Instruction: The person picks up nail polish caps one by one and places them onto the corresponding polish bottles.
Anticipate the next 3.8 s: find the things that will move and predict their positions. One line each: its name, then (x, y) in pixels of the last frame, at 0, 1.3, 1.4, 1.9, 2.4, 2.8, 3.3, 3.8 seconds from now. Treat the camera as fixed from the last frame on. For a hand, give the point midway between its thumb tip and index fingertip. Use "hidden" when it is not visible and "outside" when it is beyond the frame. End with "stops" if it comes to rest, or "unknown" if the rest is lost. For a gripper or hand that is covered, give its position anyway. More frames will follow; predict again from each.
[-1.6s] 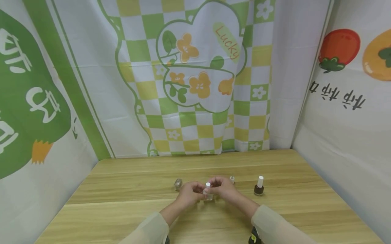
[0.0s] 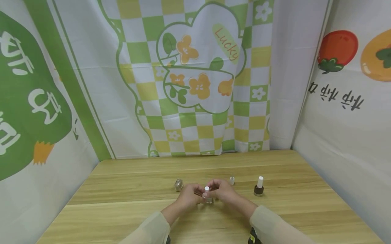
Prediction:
left hand: (201, 195) (193, 188) (192, 187) (182, 179) (172, 177) (171, 177) (173, 181) (175, 182)
right hand: (200, 189) (213, 173) (215, 171) (223, 165) (225, 170) (225, 173) (226, 175) (226, 179)

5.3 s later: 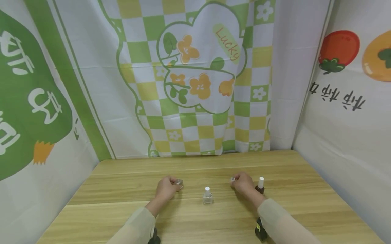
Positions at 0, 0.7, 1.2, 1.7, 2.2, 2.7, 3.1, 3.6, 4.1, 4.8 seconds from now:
clear glass nail polish bottle: (179, 184) (179, 181) (181, 179) (185, 180) (192, 183) (199, 190) (202, 192) (203, 193) (204, 194) (204, 197)
white nail polish brush cap: (233, 180) (231, 175) (228, 172) (225, 174) (223, 176) (220, 180) (218, 184) (220, 188) stops
left hand: (174, 183) (174, 179) (177, 178) (181, 178) (188, 181) (195, 188) (198, 191) (199, 192) (200, 193) (201, 195)
right hand: (227, 181) (225, 176) (221, 173) (218, 174) (216, 177) (213, 182) (211, 186) (211, 189) stops

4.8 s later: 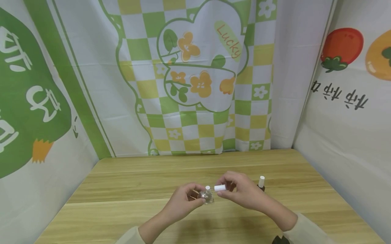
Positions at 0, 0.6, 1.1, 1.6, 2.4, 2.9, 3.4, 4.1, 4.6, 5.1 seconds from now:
white nail polish brush cap: (220, 188) (219, 188) (219, 190) (219, 191) (216, 193) (214, 194) (214, 192) stops
right hand: (211, 189) (210, 190) (210, 191) (210, 192) (207, 195) (205, 195) (205, 194) (204, 192) stops

